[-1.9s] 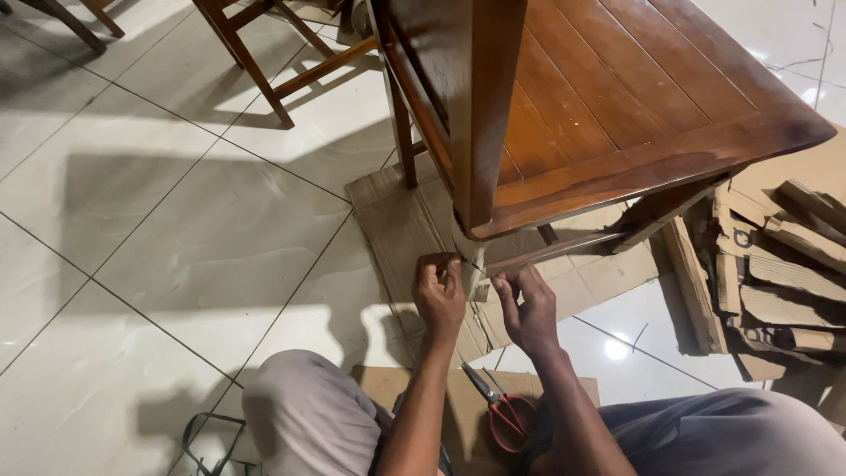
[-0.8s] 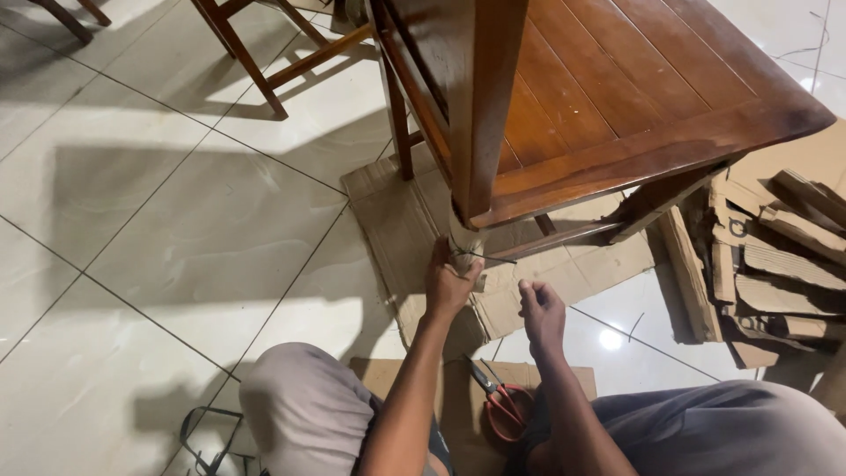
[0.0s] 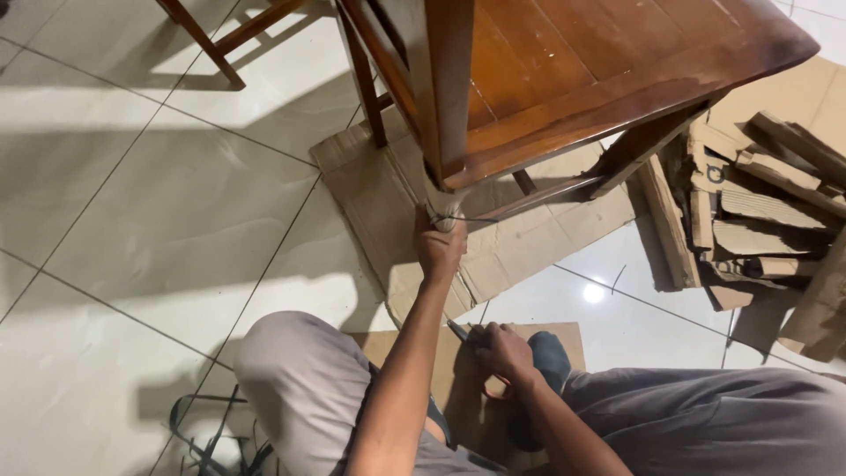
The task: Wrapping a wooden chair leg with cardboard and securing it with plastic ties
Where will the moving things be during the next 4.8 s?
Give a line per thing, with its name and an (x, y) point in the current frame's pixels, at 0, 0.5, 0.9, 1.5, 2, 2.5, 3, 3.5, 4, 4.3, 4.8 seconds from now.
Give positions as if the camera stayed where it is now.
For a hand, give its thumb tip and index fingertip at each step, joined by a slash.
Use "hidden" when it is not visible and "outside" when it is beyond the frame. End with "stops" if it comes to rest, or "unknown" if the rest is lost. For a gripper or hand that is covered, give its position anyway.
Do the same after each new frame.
long knotted black plastic tie: hidden hidden hidden (298, 359) (298, 367) (304, 362) (351, 369) (366, 344) (280, 328) stops
left hand: (463, 217)/(441, 207) (448, 269)/(434, 254) (420, 291)/(415, 279) (344, 355)/(337, 348) (318, 380)/(320, 371) (301, 376)/(292, 368) (317, 359)/(311, 343) (342, 359)/(346, 355) (291, 393)/(282, 392) (284, 386)/(271, 378) (279, 383)/(269, 372)
right hand: (481, 354)/(490, 338) (468, 349)/(476, 343) (444, 348)/(450, 343) (390, 364)/(391, 358) (383, 367)/(386, 361) (373, 369)/(378, 362) (359, 321)/(352, 327) (375, 298)/(373, 296) (368, 371)/(369, 360) (363, 412)/(356, 408) (356, 382)/(356, 376)

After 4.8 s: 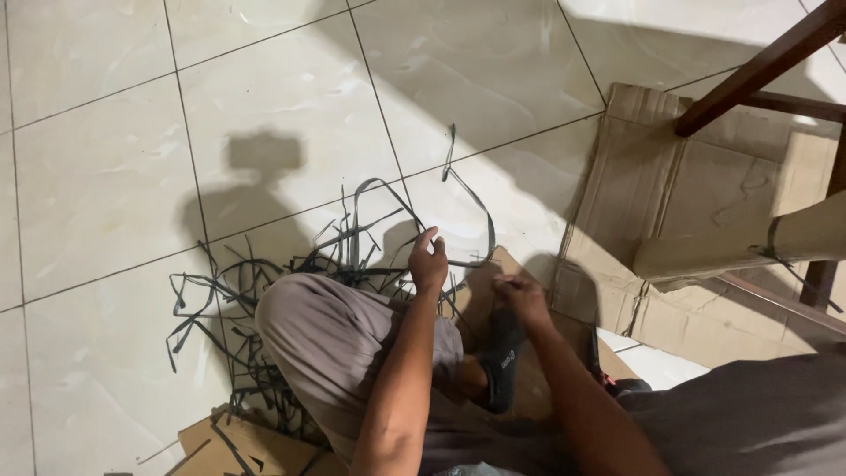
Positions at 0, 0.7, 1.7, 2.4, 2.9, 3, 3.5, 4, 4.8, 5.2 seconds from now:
thin black plastic tie: (435, 251) (552, 260) (635, 294) (694, 292) (681, 254) (672, 257) (655, 250) (648, 245) (656, 273) (656, 274)
left hand: (440, 239)/(437, 226) (547, 275)/(543, 265) (619, 253)/(624, 254) (655, 249)/(654, 243) (660, 242)/(690, 213) (664, 236)/(689, 217) (686, 211)/(685, 225) (647, 236)/(644, 235) (654, 266)/(646, 262) (655, 272)/(645, 269)
right hand: (494, 287)/(495, 283) (568, 239)/(586, 232) (667, 320)/(670, 322) (745, 331)/(742, 338) (691, 263)/(699, 251) (672, 258)/(690, 247) (649, 253)/(666, 248) (655, 253)/(674, 250) (681, 270)/(687, 265) (646, 280)/(649, 276)

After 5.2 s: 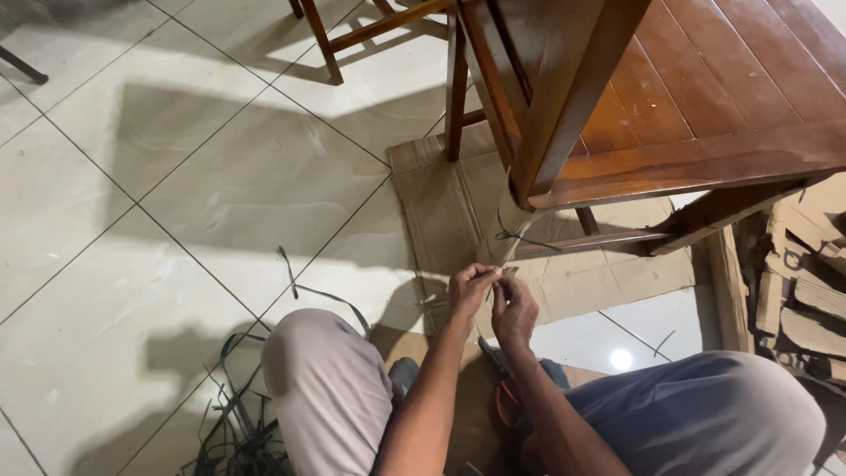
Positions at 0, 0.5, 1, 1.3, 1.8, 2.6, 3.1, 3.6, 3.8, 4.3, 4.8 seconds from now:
left hand: (502, 271)/(496, 272) (497, 280)/(495, 275) (487, 283)/(490, 274) (483, 284)/(486, 279) (495, 268)/(494, 267) (495, 278)/(497, 264) (482, 259)/(481, 261) (477, 257)/(474, 256) (478, 260)/(477, 263) (485, 261)/(484, 258) (478, 269)/(488, 270)
right hand: (495, 285)/(494, 281) (506, 276)/(508, 270) (500, 273)/(504, 273) (500, 279)/(499, 277) (497, 275)/(499, 277) (501, 277)/(502, 276) (510, 276)/(510, 274) (518, 267)/(518, 277) (513, 274)/(513, 275) (511, 273)/(506, 266) (512, 272)/(508, 262)

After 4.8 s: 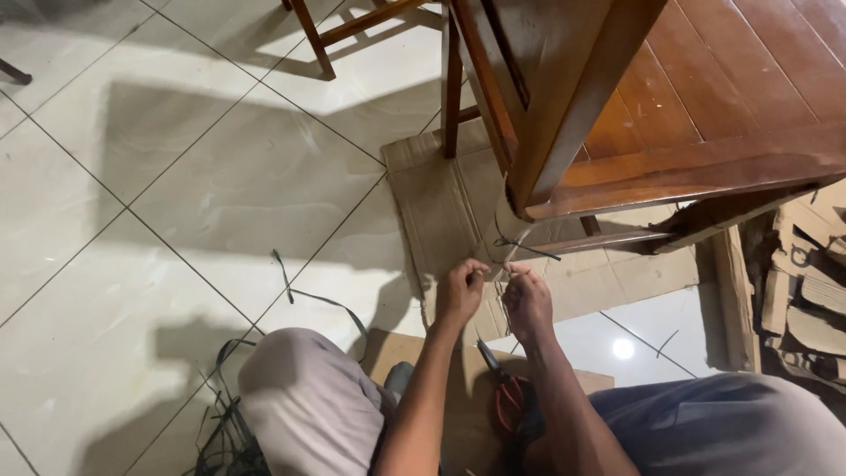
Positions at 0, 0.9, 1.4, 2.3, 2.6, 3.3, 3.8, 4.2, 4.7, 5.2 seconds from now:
left hand: (476, 274)/(486, 274) (478, 256)/(483, 264) (494, 264)/(492, 270) (489, 262)/(487, 268) (486, 261)/(488, 266) (490, 261)/(490, 265) (491, 262)/(490, 268) (490, 268)/(492, 263) (492, 269)/(494, 265) (481, 261)/(483, 264)

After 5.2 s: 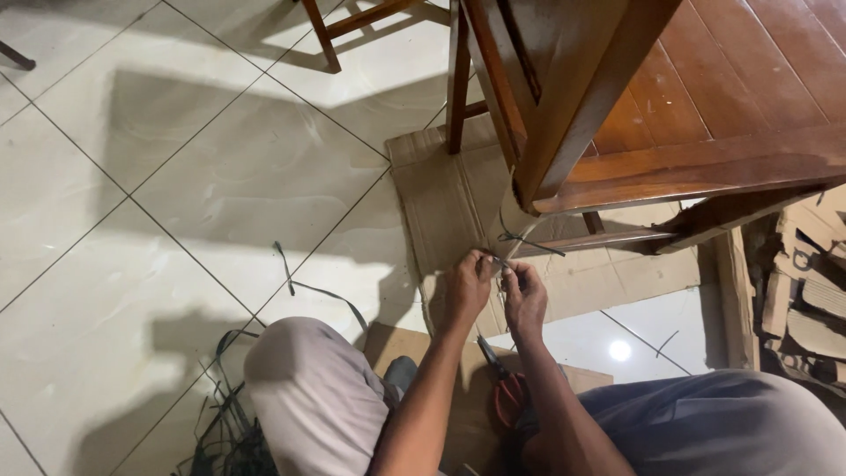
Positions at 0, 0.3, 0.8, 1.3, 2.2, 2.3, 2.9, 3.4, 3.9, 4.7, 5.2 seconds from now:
left hand: (486, 260)/(488, 263) (488, 256)/(484, 262) (489, 252)/(487, 253) (499, 272)/(497, 269) (497, 267)/(496, 266) (495, 266)/(497, 266) (472, 279)/(473, 275) (466, 294)/(467, 292) (483, 294)/(484, 292) (441, 310)/(442, 310) (392, 340)/(393, 340)
right hand: (506, 270)/(505, 269) (512, 273)/(513, 269) (508, 287)/(503, 289) (501, 287)/(498, 292) (492, 294)/(491, 297) (491, 296)/(489, 301) (492, 314)/(492, 315) (494, 324)/(495, 322) (504, 327)/(504, 327) (459, 331)/(461, 329) (401, 381)/(406, 368)

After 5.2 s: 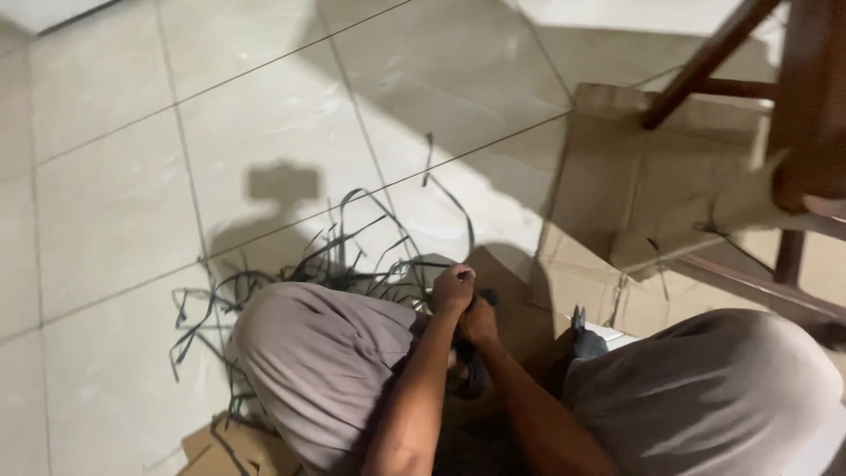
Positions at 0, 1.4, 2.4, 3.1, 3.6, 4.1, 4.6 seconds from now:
looped black plastic tie: hidden (397, 269) (431, 236) (439, 229) (451, 235) (455, 234) hidden
tangled bunch of black plastic ties: (271, 297) (271, 297) (271, 297) (271, 297) (289, 287) (302, 266) (309, 262)
left hand: (472, 271)/(472, 272) (398, 295)/(396, 287) (417, 247)/(412, 244) (419, 264)/(413, 257) (364, 279)/(336, 264) (392, 247)/(390, 224) (403, 245)/(406, 234)
right hand: (461, 309)/(470, 301) (437, 295)/(439, 291) (472, 251)/(472, 258) (462, 250)/(480, 229) (461, 276)/(480, 261) (463, 269)/(471, 245) (417, 333)/(412, 322)

